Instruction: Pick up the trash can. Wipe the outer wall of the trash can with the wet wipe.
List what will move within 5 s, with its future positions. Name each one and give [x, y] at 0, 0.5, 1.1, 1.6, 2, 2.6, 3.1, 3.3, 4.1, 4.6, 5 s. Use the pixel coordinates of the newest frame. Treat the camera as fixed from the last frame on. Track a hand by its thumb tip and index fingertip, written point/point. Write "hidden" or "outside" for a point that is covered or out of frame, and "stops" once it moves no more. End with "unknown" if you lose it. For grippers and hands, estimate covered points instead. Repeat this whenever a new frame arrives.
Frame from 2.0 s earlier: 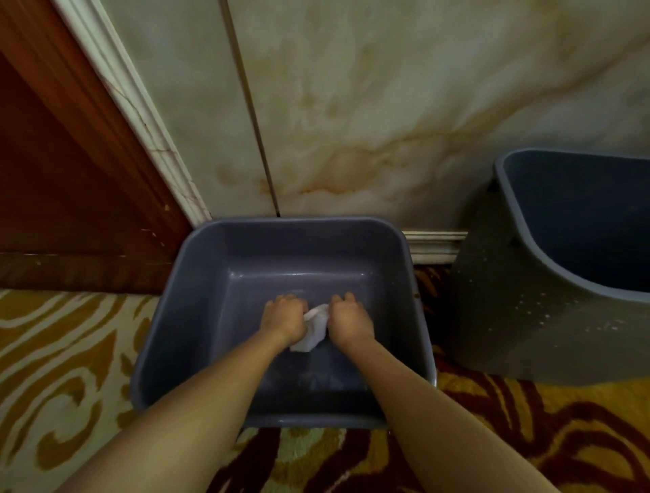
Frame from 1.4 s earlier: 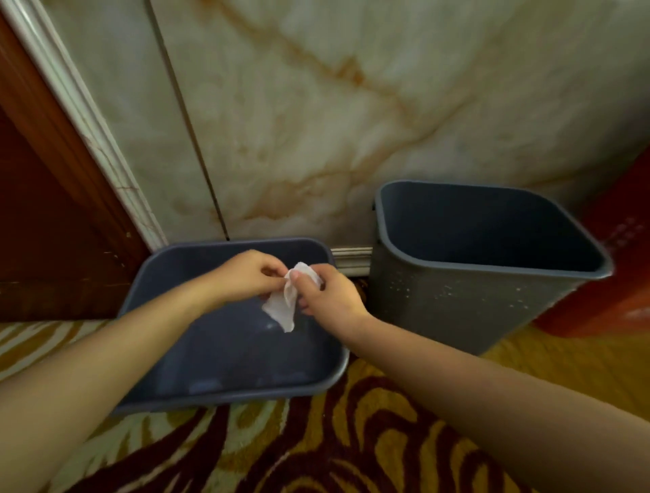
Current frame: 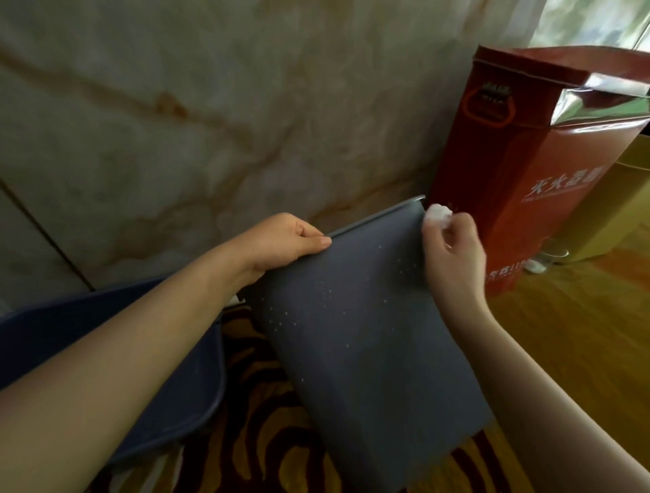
white wet wipe: [438, 217] [358, 244] [429, 290] [344, 279] [448, 335] [400, 327] [356, 275] [352, 268] [322, 302] [455, 375] [336, 312]
gray plastic trash can: [371, 341] [352, 355] [344, 350] [344, 348] [350, 343] [343, 320] [344, 316] [345, 318] [359, 320] [351, 313] [357, 313]
left hand: [332, 238]/[338, 254] [311, 260]/[322, 266] [302, 262]/[312, 267] [303, 266]/[311, 269] [318, 260]/[322, 261] [306, 262]/[311, 275] [323, 259]/[329, 271] [321, 258]/[326, 268] [332, 271]/[344, 269] [326, 274]/[342, 260] [336, 266]/[352, 265]
right hand: [434, 213]/[433, 231] [357, 261]/[356, 232] [427, 293]/[419, 315] [330, 306]/[341, 273] [441, 344]/[419, 348] [386, 351]/[378, 349] [358, 292]/[348, 306] [344, 287]/[345, 278] [304, 332]/[299, 317] [444, 399]/[450, 389] [325, 343]/[321, 329]

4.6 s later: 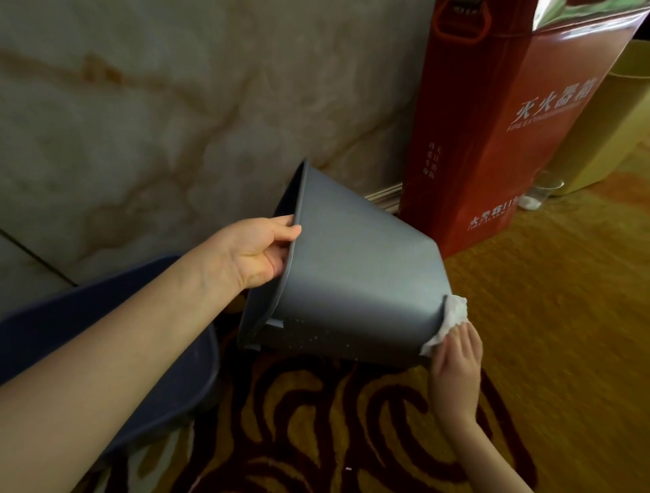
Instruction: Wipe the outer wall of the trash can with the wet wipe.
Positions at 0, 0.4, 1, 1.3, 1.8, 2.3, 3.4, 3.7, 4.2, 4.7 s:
white wet wipe: [449, 319] [314, 272] [455, 317] [325, 292] [462, 324] [428, 294] [411, 238] [423, 239] [263, 298] [400, 332]
gray plastic trash can: [345, 274] [355, 272] [345, 274] [353, 280] [351, 276] [329, 259] [325, 264] [328, 271] [345, 264] [342, 262]
left hand: [301, 234]/[317, 218] [309, 225]/[326, 221] [304, 215]/[312, 220] [305, 199]/[317, 211] [306, 205]/[314, 207] [259, 229]/[276, 215] [281, 170]/[317, 182] [335, 157]/[359, 173] [320, 137]/[331, 152] [316, 137]/[327, 143]
right hand: [440, 344]/[445, 334] [305, 304]/[301, 291] [455, 325]/[449, 321] [321, 320]/[318, 318] [455, 332]/[450, 336] [432, 286]/[416, 294] [411, 254]/[406, 238] [432, 241]/[421, 267] [262, 333]/[255, 315] [391, 350]/[389, 354]

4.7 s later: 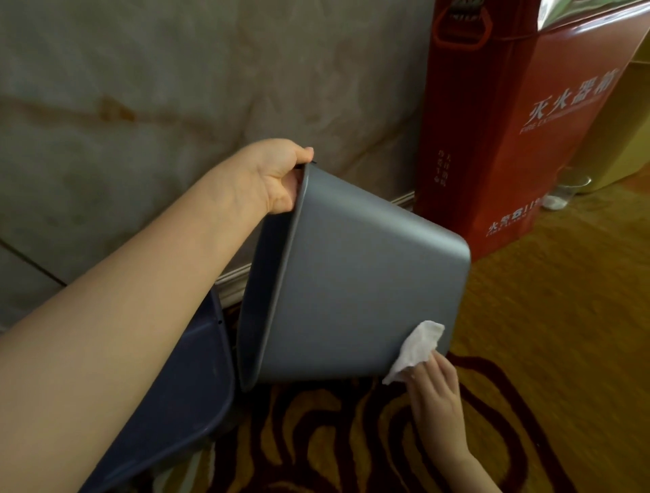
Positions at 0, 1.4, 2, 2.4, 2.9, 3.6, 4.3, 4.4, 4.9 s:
white wet wipe: [417, 349] [270, 209] [431, 257] [472, 302] [308, 188] [311, 199] [293, 212] [291, 230] [459, 300]
gray plastic trash can: [350, 281] [349, 272] [338, 273] [353, 282] [355, 291] [356, 291] [358, 299] [357, 309] [344, 301]
left hand: [317, 157]/[328, 163] [270, 215]/[297, 201] [267, 224]/[288, 211] [324, 192]/[345, 194] [291, 197]/[320, 206] [288, 206]/[320, 215] [294, 179]/[323, 206] [304, 163]/[330, 217] [313, 187]/[325, 209]
right hand: [408, 368]/[407, 372] [272, 218]/[272, 198] [427, 265]/[432, 249] [463, 311]/[463, 308] [308, 193]/[308, 201] [314, 196]/[311, 200] [303, 220]/[302, 208] [297, 239]/[297, 224] [450, 320]/[459, 300]

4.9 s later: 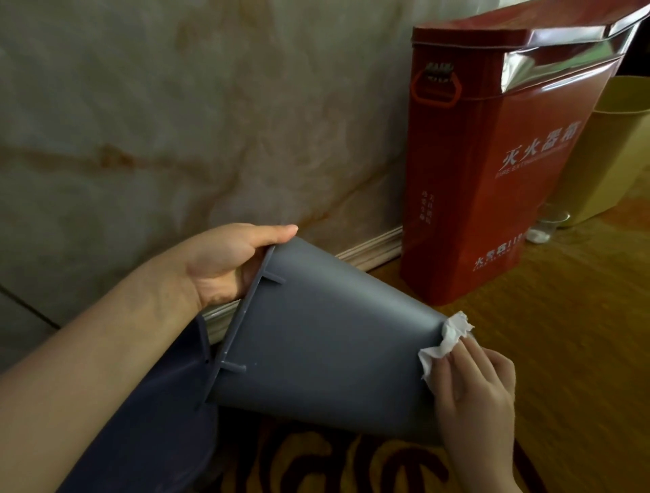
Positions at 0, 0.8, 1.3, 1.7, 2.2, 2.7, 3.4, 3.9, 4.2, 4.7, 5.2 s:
white wet wipe: [445, 342] [245, 288] [407, 342] [281, 293] [398, 290] [274, 261] [379, 337] [401, 293] [461, 394] [434, 402] [446, 404]
gray plastic trash can: [330, 346] [322, 337] [311, 337] [320, 334] [314, 334] [323, 333] [325, 335] [333, 330] [341, 331] [339, 333] [351, 309]
left hand: [300, 234]/[312, 254] [242, 257]/[270, 274] [260, 299]/[280, 303] [267, 305]/[286, 298] [265, 308]/[285, 297] [267, 310]/[286, 298] [265, 305]/[278, 295] [286, 300]/[300, 278] [293, 297]/[309, 281] [296, 285]/[309, 284] [318, 259]/[324, 245]
right hand: [437, 362]/[445, 342] [256, 299]/[250, 291] [406, 351]/[396, 359] [281, 312]/[276, 303] [400, 295]/[392, 300] [278, 280]/[274, 279] [375, 355]/[368, 358] [404, 299]/[397, 308] [472, 379]/[465, 375] [439, 407]/[455, 390] [457, 396]/[461, 387]

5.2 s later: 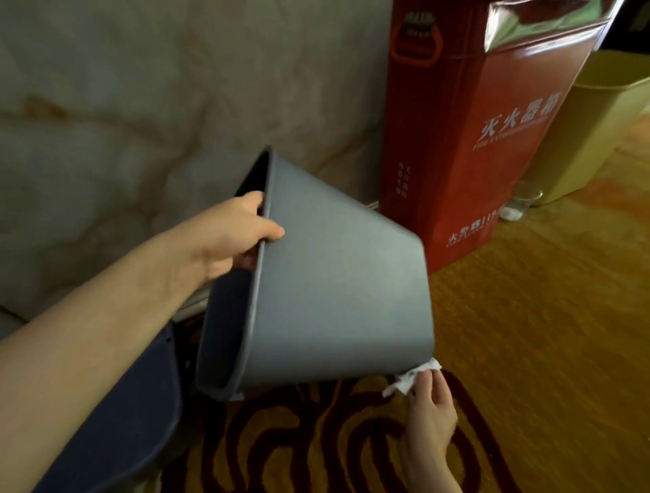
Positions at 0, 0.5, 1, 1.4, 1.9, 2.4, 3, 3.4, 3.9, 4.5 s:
white wet wipe: [412, 377] [438, 324] [245, 215] [393, 274] [293, 213] [326, 228] [278, 266] [251, 232] [251, 217] [420, 304]
gray plastic trash can: [317, 285] [318, 297] [311, 305] [293, 320] [323, 290] [306, 291] [308, 306] [310, 303] [314, 300] [306, 310]
left hand: [282, 231]/[288, 216] [243, 295]/[253, 258] [227, 249]/[251, 223] [216, 218]/[236, 237] [243, 233]/[274, 234] [206, 256]/[235, 253] [208, 253]/[236, 239] [211, 248]/[243, 236] [216, 259]/[240, 244] [209, 221]/[235, 233]
right hand: [423, 370]/[427, 361] [436, 332]/[449, 307] [246, 221]/[248, 218] [394, 281]/[395, 270] [300, 200]/[296, 231] [321, 230]/[322, 240] [280, 262]/[269, 261] [255, 240]/[253, 236] [253, 199]/[262, 208] [428, 308]/[429, 307]

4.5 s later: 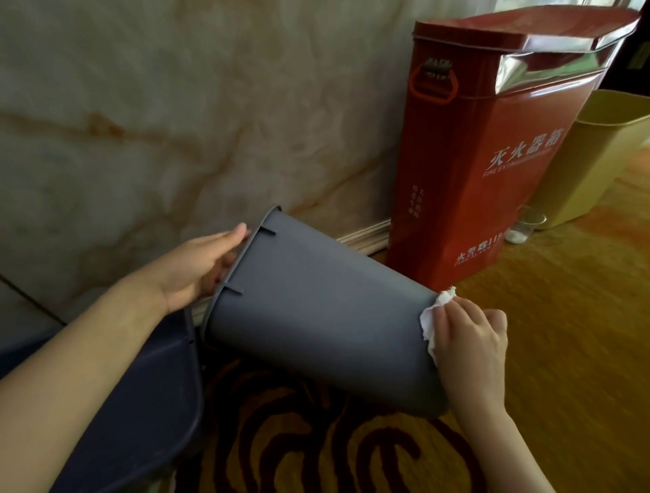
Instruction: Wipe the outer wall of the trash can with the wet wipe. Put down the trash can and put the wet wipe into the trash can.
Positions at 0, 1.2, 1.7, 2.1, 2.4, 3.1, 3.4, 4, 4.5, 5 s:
white wet wipe: [434, 315] [406, 372] [383, 350] [403, 328] [405, 353] [372, 371] [382, 307] [371, 466] [345, 467] [324, 383]
gray plastic trash can: [330, 315] [310, 317] [297, 323] [304, 318] [304, 317] [311, 315] [307, 314] [317, 316] [324, 317] [265, 300]
left hand: [248, 230]/[269, 242] [242, 225]/[258, 247] [239, 237]/[253, 259] [242, 237]/[257, 260] [239, 241]/[258, 257] [240, 243]/[254, 254] [243, 246]/[255, 256] [254, 246]/[269, 249] [275, 267]/[270, 257] [229, 315]/[221, 313]
right hand: [441, 320]/[442, 318] [417, 360]/[420, 349] [391, 335]/[389, 332] [406, 331]/[408, 313] [411, 343]/[405, 340] [376, 382]/[369, 373] [388, 309]/[383, 301] [378, 473]/[370, 479] [353, 463]/[345, 466] [325, 377]/[321, 373]

